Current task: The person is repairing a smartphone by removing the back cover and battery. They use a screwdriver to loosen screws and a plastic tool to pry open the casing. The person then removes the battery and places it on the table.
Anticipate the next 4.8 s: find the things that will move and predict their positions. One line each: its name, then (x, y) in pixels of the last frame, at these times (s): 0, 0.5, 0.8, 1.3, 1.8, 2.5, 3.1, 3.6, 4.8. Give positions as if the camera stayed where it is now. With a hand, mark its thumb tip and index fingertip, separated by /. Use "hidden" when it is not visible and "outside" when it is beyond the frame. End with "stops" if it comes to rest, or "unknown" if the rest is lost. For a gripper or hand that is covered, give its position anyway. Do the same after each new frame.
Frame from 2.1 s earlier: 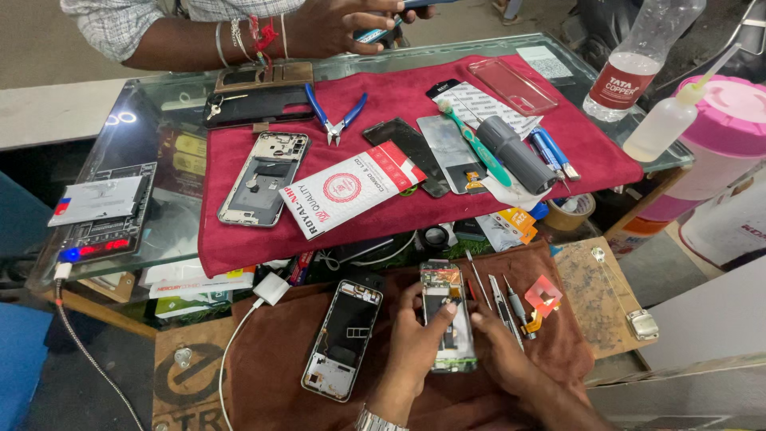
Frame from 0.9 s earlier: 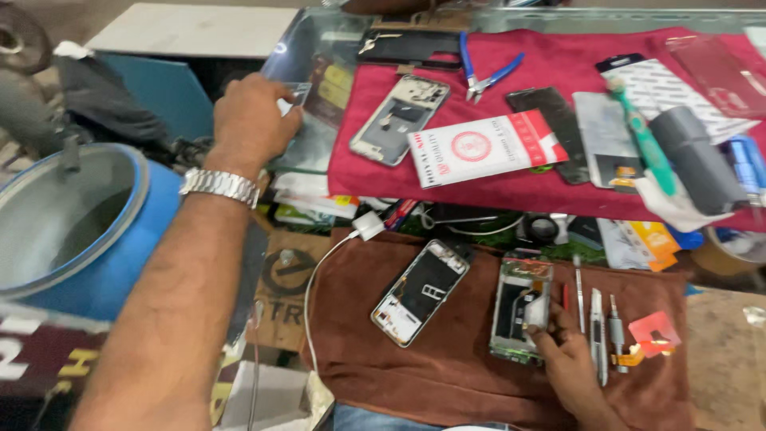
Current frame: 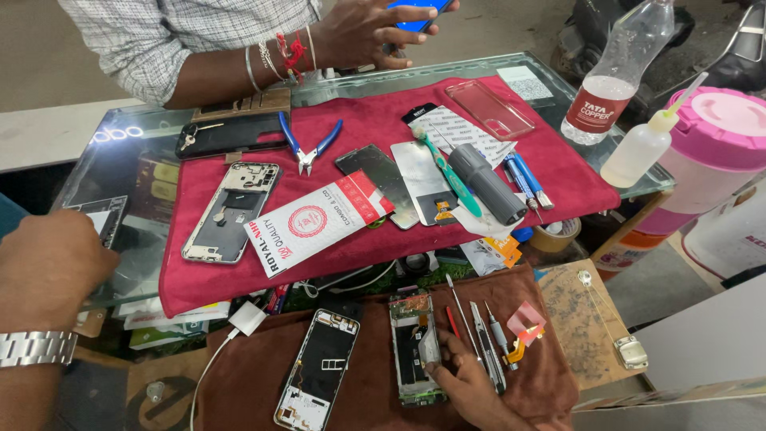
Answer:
black smartphone with open back and rubber bands: (416, 348) (417, 350) (417, 352) (415, 349) (413, 349) (395, 327) (395, 327) (395, 327) (435, 356)
flat phone battery with white label: (96, 221) (93, 222) (91, 222) (87, 223) (201, 273) (391, 358) (421, 393) (447, 390) (495, 360)
left hand: (107, 262)/(82, 256) (103, 257)/(85, 250) (101, 250)/(95, 249) (91, 259)/(81, 203) (68, 230)/(68, 209) (342, 326)/(379, 321) (388, 354)/(415, 357) (416, 356)/(434, 359) (457, 376)/(409, 299)
right hand: (430, 369)/(426, 335) (429, 370)/(423, 335) (426, 369)/(422, 334) (424, 366)/(423, 331) (425, 367)/(422, 333) (445, 357)/(429, 339) (453, 409)/(448, 386) (467, 386)/(456, 369) (508, 359)/(500, 343)

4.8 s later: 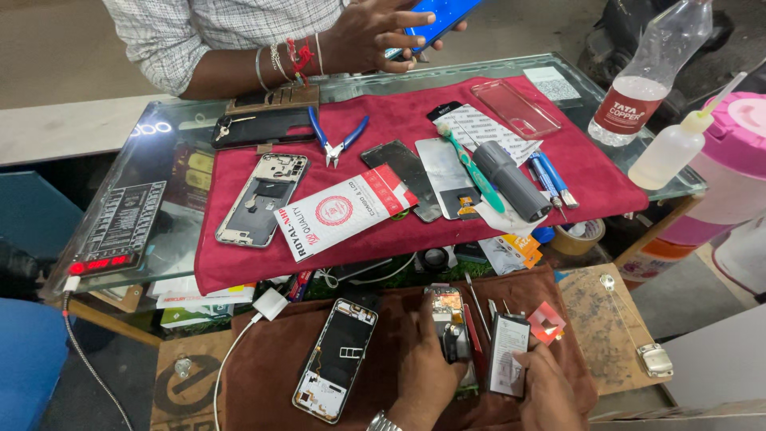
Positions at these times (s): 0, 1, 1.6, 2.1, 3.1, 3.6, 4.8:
black smartphone with open back and rubber bands: (450, 339) (441, 357) (425, 342) (444, 348) (400, 333) (411, 337) (459, 357)
flat phone battery with white label: (509, 356) (509, 353) (487, 356) (470, 355) (448, 353) (455, 364) (485, 393)
left hand: (470, 366)/(425, 289) (441, 357)/(434, 329) (439, 329)/(437, 310) (419, 322)/(449, 313) (443, 343)/(445, 319) (454, 354)/(453, 324) (493, 378)/(487, 344)
right hand: (522, 355)/(514, 339) (523, 352)/(516, 329) (503, 355)/(496, 326) (487, 361)/(485, 327) (469, 366)/(487, 331) (471, 373)/(479, 340) (508, 346)/(494, 329)

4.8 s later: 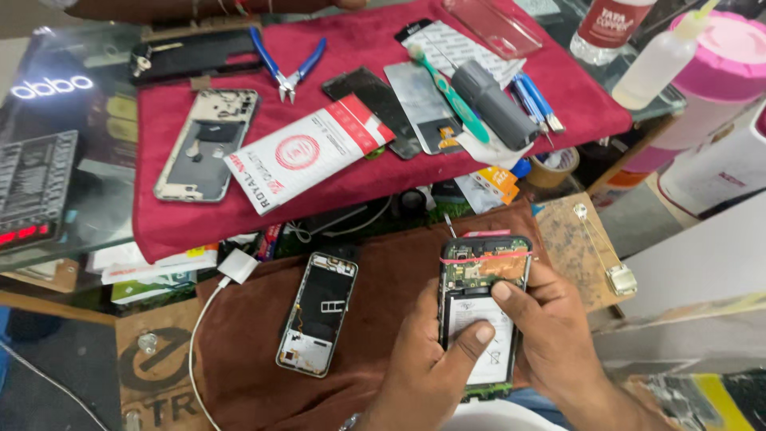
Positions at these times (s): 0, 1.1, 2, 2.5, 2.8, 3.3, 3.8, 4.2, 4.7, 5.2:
black smartphone with open back and rubber bands: (481, 317) (490, 319) (476, 317) (476, 323) (486, 321) (510, 344) (516, 340) (405, 281) (412, 283) (415, 321)
flat phone battery with white label: (480, 338) (488, 340) (474, 344) (476, 351) (486, 354) (456, 329) (431, 308) (414, 294) hidden hidden
left hand: (491, 324)/(481, 288) (500, 326)/(488, 287) (475, 314)/(479, 295) (471, 322)/(478, 307) (483, 334)/(474, 309) (503, 363)/(485, 340) (512, 367)/(491, 340) (398, 276)/(391, 255) (401, 274)/(392, 238) (405, 293)/(404, 266)
right hand: (500, 288)/(483, 271) (508, 290)/(492, 273) (498, 305)/(481, 285) (498, 319)/(484, 297) (506, 327)/(493, 303) (494, 351)/(499, 336) (507, 356)/(519, 345) (435, 343)/(448, 282) (460, 339)/(449, 304) (466, 325)/(446, 324)

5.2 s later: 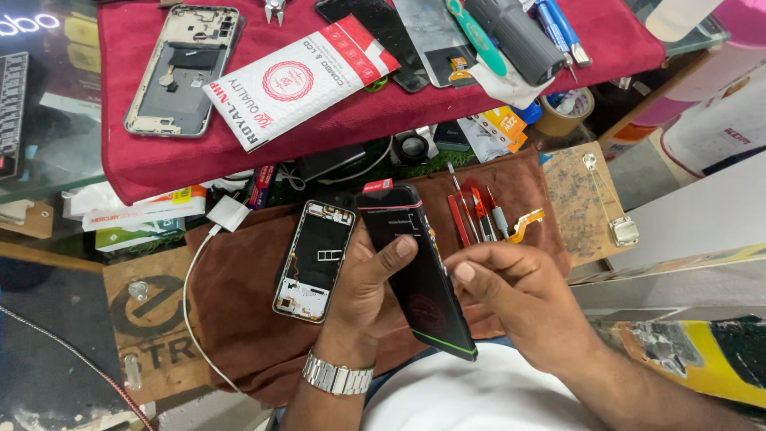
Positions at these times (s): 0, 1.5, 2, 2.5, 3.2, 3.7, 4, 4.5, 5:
left hand: (409, 240)/(407, 211) (424, 257)/(419, 229) stops
right hand: (471, 273)/(449, 273) (460, 280)/(451, 288) stops

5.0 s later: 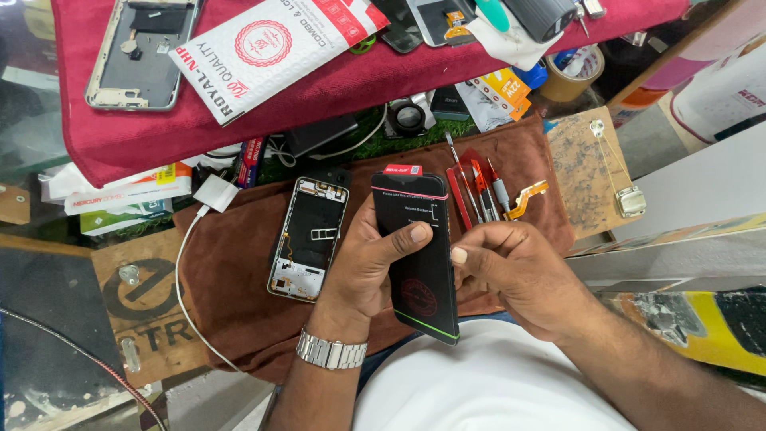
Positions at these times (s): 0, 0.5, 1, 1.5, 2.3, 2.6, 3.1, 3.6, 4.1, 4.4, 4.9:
black smartphone with open back and rubber bands: (416, 256) (418, 257) (418, 257) (418, 255) (418, 255) (418, 256) (418, 258) (418, 258) (419, 255) (419, 254) (412, 221)
left hand: (426, 227)/(421, 198) (427, 228)/(422, 193) (427, 228)/(423, 195) (427, 227)/(423, 201) (426, 225)/(424, 195) (429, 226)/(423, 199) (426, 228)/(422, 199) (428, 229)/(422, 201) (427, 228)/(423, 197) (430, 228)/(426, 196) (420, 214)/(410, 176)
right hand: (464, 252)/(455, 262) (461, 251)/(454, 261) (464, 251)/(454, 261) (463, 251)/(456, 261) (463, 251)/(456, 261) (462, 251)/(455, 261) (462, 253)/(455, 264) (461, 253)/(455, 264) (461, 252)/(456, 261) (463, 250)/(458, 259) (454, 248)/(450, 225)

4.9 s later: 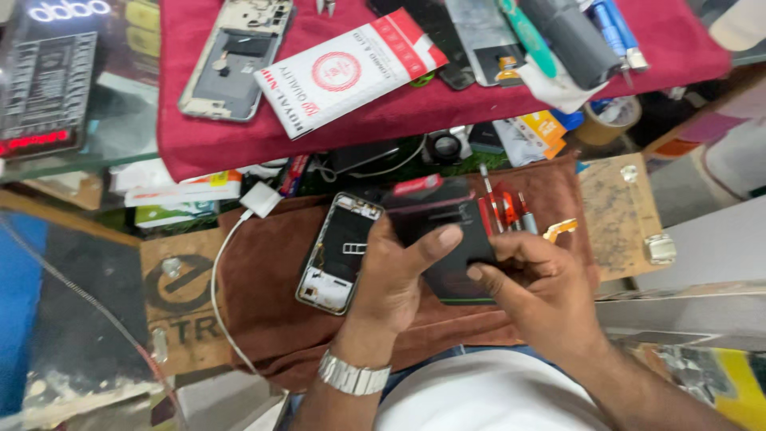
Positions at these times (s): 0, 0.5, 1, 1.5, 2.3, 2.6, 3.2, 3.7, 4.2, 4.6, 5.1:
black smartphone with open back and rubber bands: (440, 242) (435, 284) (451, 288) (452, 291) (454, 287) stops
left hand: (452, 236)/(445, 200) (452, 314)/(443, 267) (447, 282)/(430, 206) (448, 278)/(435, 210) (456, 268)/(440, 210) (458, 265)/(445, 207) (460, 264)/(450, 211) (458, 262)/(450, 212) stops
right hand: (477, 273)/(475, 251) (505, 303)/(499, 272) (495, 292)/(484, 300) (496, 293)/(483, 301) (496, 288)/(484, 298) (497, 286)/(485, 298) (498, 287)/(486, 297) (497, 285)/(486, 297) (496, 285)/(485, 295) (495, 284)/(484, 294) (499, 282)/(486, 288)

